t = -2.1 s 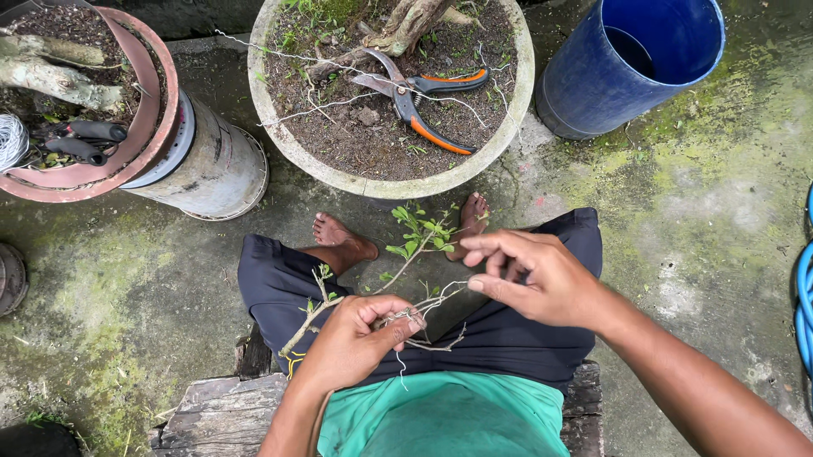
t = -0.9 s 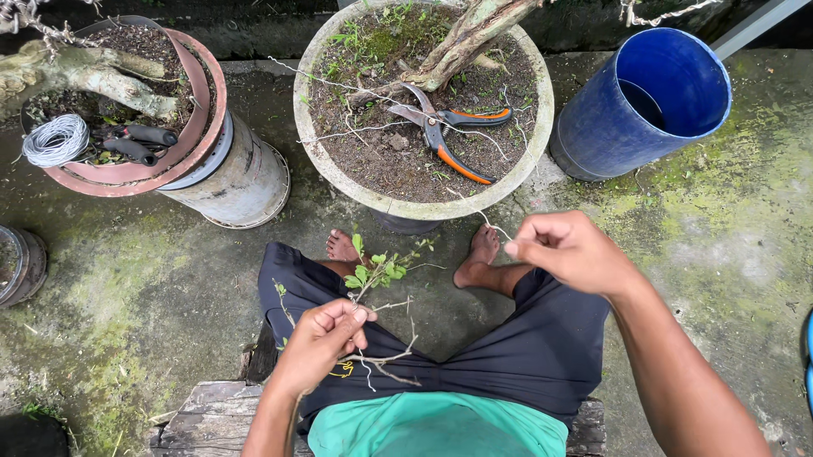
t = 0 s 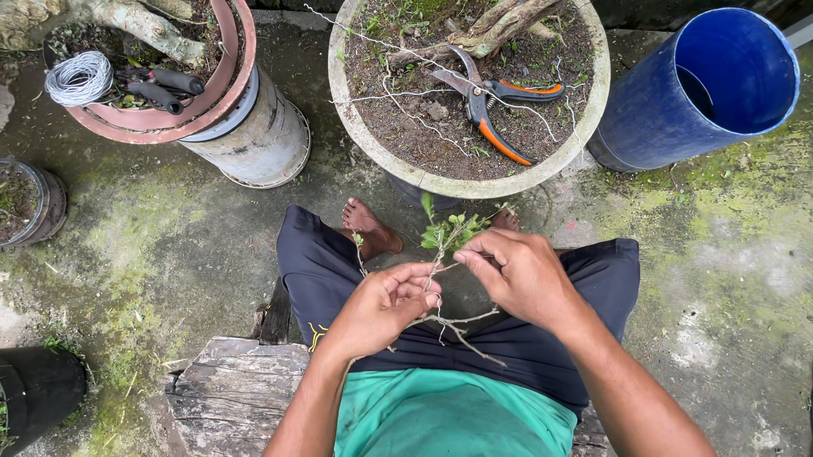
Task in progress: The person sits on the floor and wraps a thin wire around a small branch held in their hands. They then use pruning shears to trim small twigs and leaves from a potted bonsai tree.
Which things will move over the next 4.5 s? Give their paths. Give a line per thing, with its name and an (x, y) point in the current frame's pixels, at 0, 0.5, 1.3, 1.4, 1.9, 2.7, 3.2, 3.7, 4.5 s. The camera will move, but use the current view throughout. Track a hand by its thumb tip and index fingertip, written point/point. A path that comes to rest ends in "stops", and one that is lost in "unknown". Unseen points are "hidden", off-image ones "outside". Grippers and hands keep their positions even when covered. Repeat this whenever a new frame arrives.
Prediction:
small leafy branch: (426, 279) (413, 268) (428, 292) (420, 298) (416, 276) (425, 298) (425, 307) (410, 287) (391, 278)
wavy silver wire: (438, 311) (432, 277) (460, 297) (457, 299) (435, 304) (465, 304) (466, 301) (461, 293) (462, 300)
left hand: (432, 302)/(438, 269) (426, 277)/(423, 269) (450, 328)/(446, 314) (449, 326)/(438, 296) (419, 287)/(420, 279) (439, 326)/(455, 289) (448, 345)/(455, 335) (417, 304)/(423, 300) (397, 290)/(402, 301)
right hand: (462, 256)/(463, 258) (444, 293)/(451, 253) (469, 280)/(477, 286) (471, 281)/(477, 282) (462, 329)/(462, 327) (496, 283)/(512, 301) (495, 267)/(505, 275) (519, 289)/(532, 296) (528, 323)/(537, 328)

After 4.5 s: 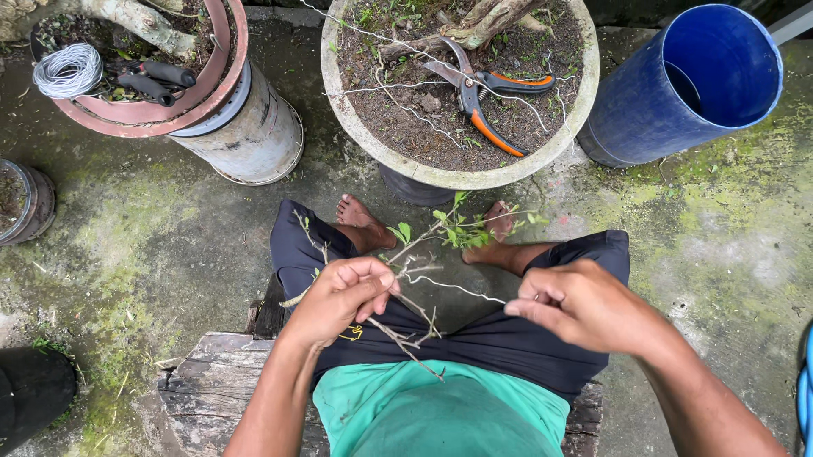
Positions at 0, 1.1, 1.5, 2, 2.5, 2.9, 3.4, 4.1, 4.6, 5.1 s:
small leafy branch: (385, 267) (386, 285) (392, 286) (399, 301) (353, 257) (366, 278) (351, 252) (395, 260) (438, 240) (431, 227)
wavy silver wire: (455, 287) (483, 265) (446, 318) (483, 255) (456, 254) (477, 243) (478, 255) (571, 216) (507, 233) (499, 213)
left hand: (391, 278)/(396, 289) (408, 304)/(394, 325) (422, 292)/(393, 319) (409, 334)/(397, 346) (357, 263)/(355, 289) (382, 283)/(358, 306) (370, 263)/(363, 287) (429, 293)/(409, 297) (455, 272)/(453, 268) (452, 248)/(467, 249)
right hand: (520, 308)/(528, 313) (543, 251)/(560, 255) (461, 355)/(471, 347) (535, 226)/(552, 226) (523, 272)/(528, 267) (542, 225)/(561, 236) (556, 253)/(573, 257) (663, 243)/(681, 248) (595, 266)/(602, 267) (559, 267)/(560, 276)

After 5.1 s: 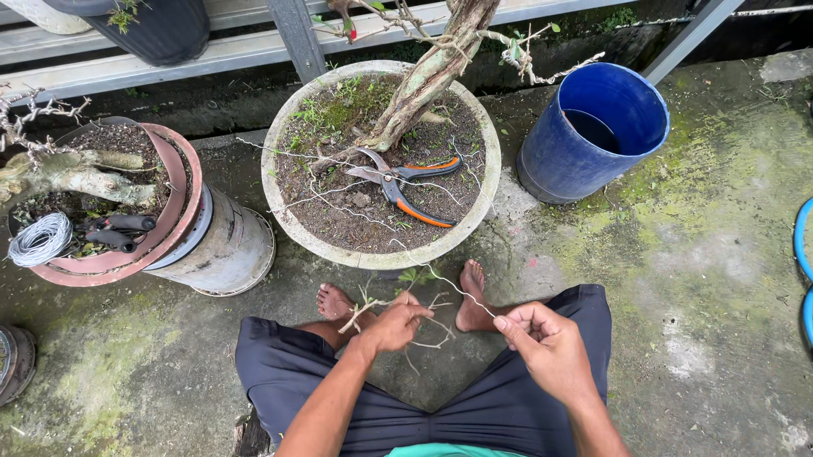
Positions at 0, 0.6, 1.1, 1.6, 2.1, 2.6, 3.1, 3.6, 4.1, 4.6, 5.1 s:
small leafy branch: (400, 302) (446, 271) stops
wavy silver wire: (445, 281) (440, 303) (402, 322) (404, 337) (388, 321) (348, 211) (368, 140) (360, 120) stops
left hand: (419, 320)/(434, 317) (405, 290)/(389, 251) (356, 275)/(357, 270) (368, 289)/(369, 281) (333, 263)/(327, 262) (304, 270)/(303, 262) (312, 277)/(315, 271) (305, 242)/(290, 250) (347, 228)/(308, 218) (370, 231)/(357, 217) (464, 116)/(490, 56)
right hand: (500, 322)/(505, 330) (476, 335)/(484, 344) (459, 354)/(474, 364) (479, 372)/(505, 383) (457, 364)/(490, 374) (391, 234)/(412, 241) (422, 154)/(436, 157) (529, 159)/(529, 164) (410, 227)/(422, 182) (525, 69)/(522, 73) (516, 89)/(515, 86)

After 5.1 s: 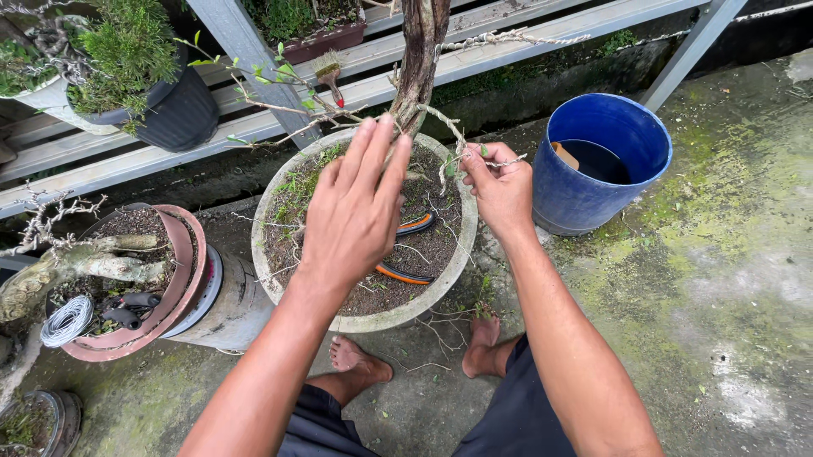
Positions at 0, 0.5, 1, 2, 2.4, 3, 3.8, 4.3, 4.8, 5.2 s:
long kinked silver wire: (292, 226) (292, 226) (292, 226) (308, 236) (281, 254) (287, 253) stops
orange and black pruning shears: (396, 251) (396, 251) (396, 251) (396, 251) (396, 251) (396, 251) (396, 251) (396, 251) (369, 245) (401, 266)
left hand: (398, 195)/(408, 142) (390, 207)/(364, 133) (386, 206)/(361, 137) (329, 368)/(328, 357) (316, 369)/(316, 357) (331, 338)/(331, 321) (344, 329)/(344, 316) (327, 352)/(327, 340) (311, 370)/(311, 357) (318, 341)/(319, 327)
right hand: (466, 153)/(466, 150) (469, 150)/(468, 149) (468, 150)/(469, 148) (394, 255)/(399, 264) (364, 288)/(369, 270) (464, 140)/(465, 135) (418, 125)/(421, 103) (417, 130)/(418, 128) (390, 280)/(381, 222) (389, 261)/(399, 272)

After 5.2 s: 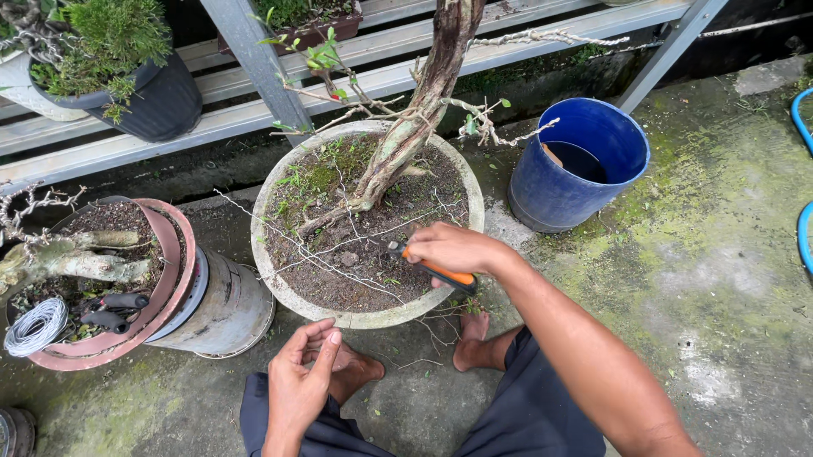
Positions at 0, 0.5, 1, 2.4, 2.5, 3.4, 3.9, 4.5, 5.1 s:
orange and black pruning shears: (426, 260) (444, 243) (474, 162) (468, 160) (456, 159) (445, 170) (456, 167) (457, 168) (430, 171)
left hand: (338, 338)/(336, 324) (471, 162)/(488, 101) (435, 81)/(432, 86) (407, 96)/(405, 93) (408, 98)/(408, 99) (421, 133)/(423, 131) (424, 143)/(428, 143) (436, 135)/(438, 135) (428, 123)/(432, 125)
right hand: (413, 256)/(423, 267) (449, 246)/(437, 245) (492, 176)/(469, 165) (473, 173)/(468, 169) (463, 178)/(459, 174) (441, 190)/(445, 186) (455, 189)/(464, 179) (455, 186)/(466, 178) (421, 183)/(436, 183)

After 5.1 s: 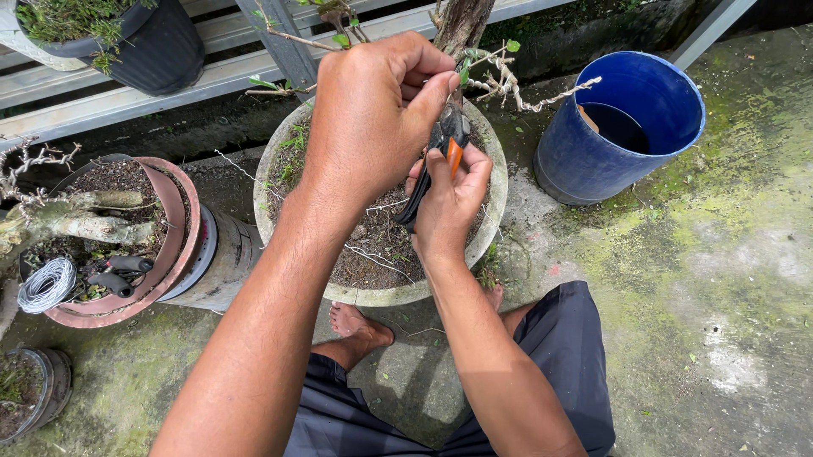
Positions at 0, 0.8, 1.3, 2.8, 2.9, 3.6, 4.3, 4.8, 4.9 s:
orange and black pruning shears: (448, 137) (523, 136) (483, 145) (459, 142) (461, 146) (464, 141) (466, 140) (490, 136) (482, 141)
left hand: (447, 78)/(452, 82) (443, 77)/(413, 101) (442, 103)/(445, 110) (433, 144)/(434, 131) (434, 144)/(435, 129) (431, 144)/(430, 130) (424, 149)/(424, 135) (417, 143)/(415, 131) (418, 146)/(415, 132)
right hand: (437, 151)/(454, 151) (514, 169)/(525, 162) (492, 172)/(482, 157) (451, 163)/(463, 147) (460, 160)/(472, 145) (455, 166)/(465, 143) (458, 162)/(468, 141) (486, 153)/(489, 140) (478, 158)/(482, 143)

